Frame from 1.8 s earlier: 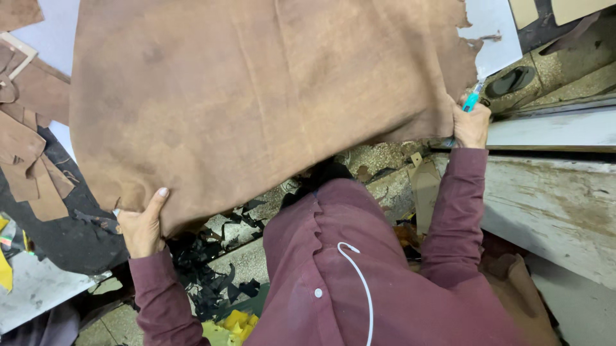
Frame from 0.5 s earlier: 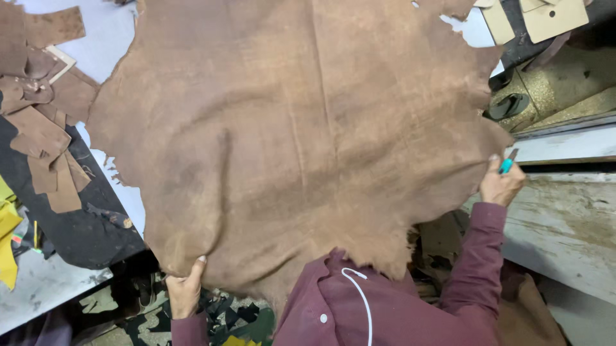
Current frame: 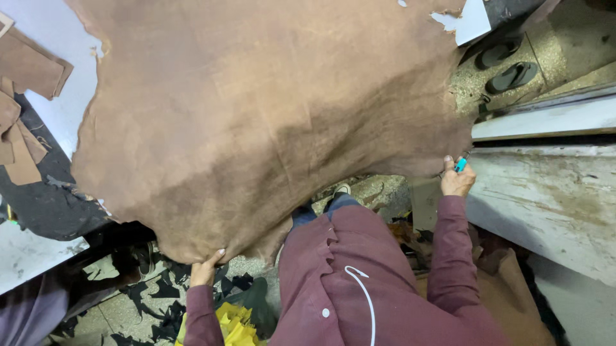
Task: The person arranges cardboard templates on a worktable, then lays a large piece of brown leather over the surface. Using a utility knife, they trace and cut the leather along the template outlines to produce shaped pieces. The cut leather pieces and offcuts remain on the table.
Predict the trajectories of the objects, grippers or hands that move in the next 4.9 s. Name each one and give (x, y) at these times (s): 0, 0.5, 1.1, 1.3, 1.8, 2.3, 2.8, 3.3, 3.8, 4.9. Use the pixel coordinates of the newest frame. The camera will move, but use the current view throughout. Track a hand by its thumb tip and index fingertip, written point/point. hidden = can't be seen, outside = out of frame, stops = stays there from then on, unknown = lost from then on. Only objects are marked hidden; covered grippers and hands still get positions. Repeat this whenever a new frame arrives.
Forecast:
large brown leather hide: (265, 101) (268, 68) stops
teal utility knife: (461, 164) (472, 132) outside outside outside (456, 19) (439, 42) (432, 44) (436, 49) (418, 80)
left hand: (225, 243)/(218, 234) (249, 192)/(248, 186) (333, 71)/(284, 32) (420, 80)/(380, 25) (377, 71)/(348, 23) (170, 89)/(117, 72) (259, 137)/(226, 118) (257, 132)/(220, 114) (329, 74)/(271, 41) (164, 38)/(107, 12)
right hand: (447, 146)/(457, 151) (459, 114)/(473, 109) outside outside unknown

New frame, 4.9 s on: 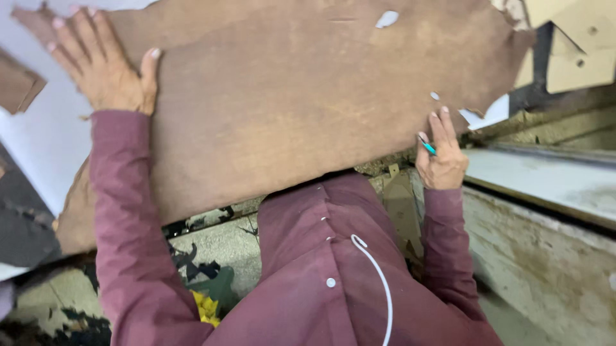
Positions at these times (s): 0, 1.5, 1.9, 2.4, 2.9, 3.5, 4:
teal utility knife: (427, 147) (529, 69) outside outside outside (523, 108) (551, 309)
long flared cardboard template: hidden outside outside hidden hidden (459, 61) (419, 209)
left hand: (165, 54)/(96, 11) (319, 11)/outside (311, 3)/outside (315, 4)/outside outside (230, 91)/(167, 44) (248, 161)/(261, 141)
right hand: (427, 135)/(441, 114) (521, 58)/(546, 30) outside unknown

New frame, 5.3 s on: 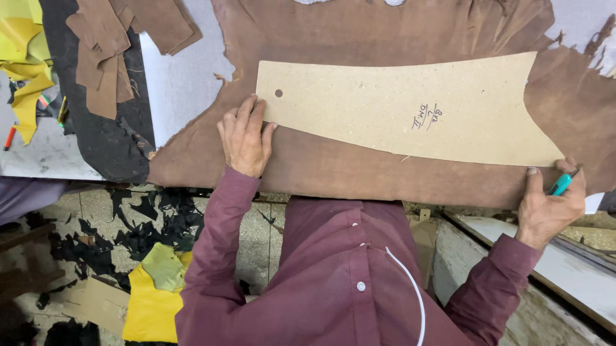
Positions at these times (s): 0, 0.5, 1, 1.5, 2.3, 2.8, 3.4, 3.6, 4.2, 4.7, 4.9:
teal utility knife: (562, 184) (523, 189) (521, 190) (526, 191) (538, 180) (430, 294) (432, 296) (436, 298) (446, 239) (432, 111) (432, 114)
long flared cardboard template: (409, 111) (376, 106) (375, 109) (389, 101) (377, 97) (359, 98) (343, 95) (340, 96) (377, 92) (339, 90) (348, 91)
left hand: (271, 126)/(261, 103) (233, 112)/(231, 91) (233, 110)/(228, 87) (237, 94)/(231, 67) (235, 91)/(232, 71) (240, 89)/(231, 70) (230, 89)/(223, 69) (229, 89)/(222, 69) (415, 135)/(400, 93) (379, 128)/(379, 103) (385, 131)/(385, 105)
right hand: (534, 179)/(556, 170) (510, 176)/(537, 165) (511, 176)/(535, 167) (513, 175)/(526, 168) (504, 169)/(532, 170) (433, 238)/(450, 237) (417, 239)/(445, 251) (416, 238)/(450, 251) (442, 195)/(479, 184) (406, 130)/(462, 79) (407, 131)/(462, 75)

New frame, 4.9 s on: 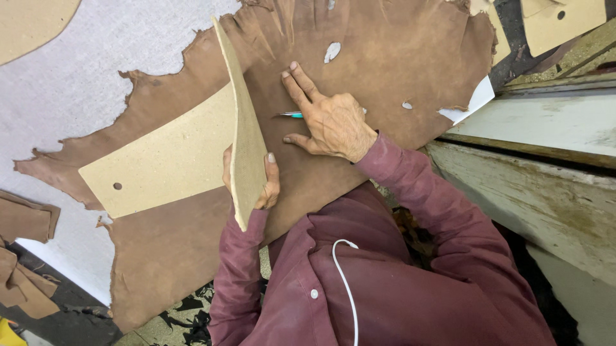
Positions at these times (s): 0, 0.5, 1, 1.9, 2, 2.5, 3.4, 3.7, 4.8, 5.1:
teal utility knife: (295, 115) (293, 100) (304, 11) hidden hidden hidden (412, 125) (410, 117) stops
long flared cardboard template: (221, 142) (223, 142) (224, 136) (219, 144) (218, 143) (228, 137) (251, 126) stops
left hand: (269, 157)/(250, 140) (269, 156)/(252, 139) (274, 153)/(252, 131) (268, 156)/(238, 141) (270, 159)/(244, 141) (274, 151)/(250, 131) (264, 166)/(238, 146) (145, 210)/(112, 203) (142, 210)/(124, 200) (135, 211)/(119, 202)
right hand: (289, 141)/(289, 70) (283, 137)/(286, 65) (293, 31)/outside unknown

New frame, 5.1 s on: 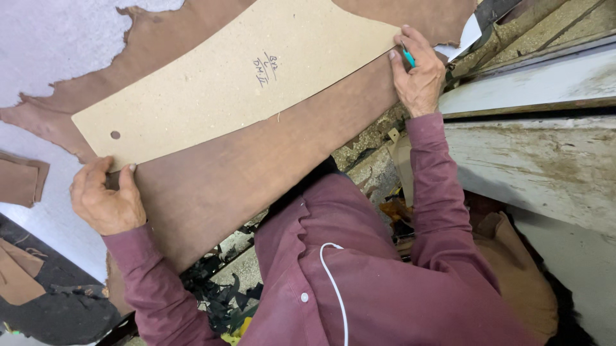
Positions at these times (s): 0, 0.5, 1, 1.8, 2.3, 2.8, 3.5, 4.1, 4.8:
teal utility knife: (408, 58) (407, 61) (406, 69) (416, 58) (412, 59) (411, 59) (400, 68) outside (407, 3)
long flared cardboard template: (250, 77) (251, 77) (250, 79) (252, 65) (266, 62) (265, 63) (248, 77) (244, 85) (242, 97)
left hand: (130, 177)/(112, 166) (127, 174)/(107, 166) (126, 173)/(104, 161) (130, 153)/(98, 142) (52, 110)/(20, 119) (48, 112)/(36, 125) (120, 159)/(93, 147) (124, 157)/(94, 149) (123, 163)/(96, 148)
right hand: (393, 51)/(398, 34) (394, 55)/(399, 41) (396, 60)/(397, 46) (402, 52)/(399, 37) (401, 50)/(397, 36) (403, 53)/(397, 36) (395, 62)/(397, 44) outside unknown

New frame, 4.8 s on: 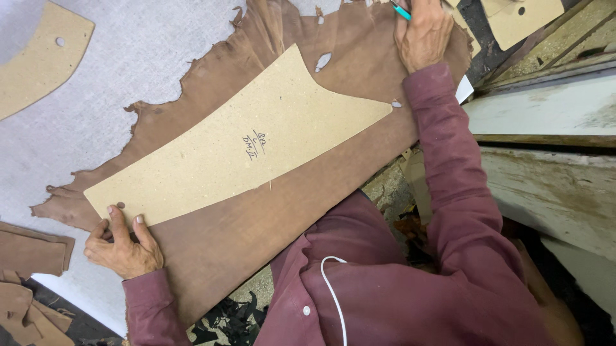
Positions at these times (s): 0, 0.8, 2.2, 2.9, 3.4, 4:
teal utility knife: (393, 71) (392, 121) (401, 131) (403, 134) (410, 183) outside
long flared cardboard template: (245, 149) (247, 147) (248, 155) (249, 158) (248, 162) (198, 221)
left hand: (140, 222)/(116, 213) (147, 219)/(118, 212) (152, 225)/(116, 217) (152, 227)/(118, 222) (142, 234)/(115, 222) (156, 213)/(124, 206)

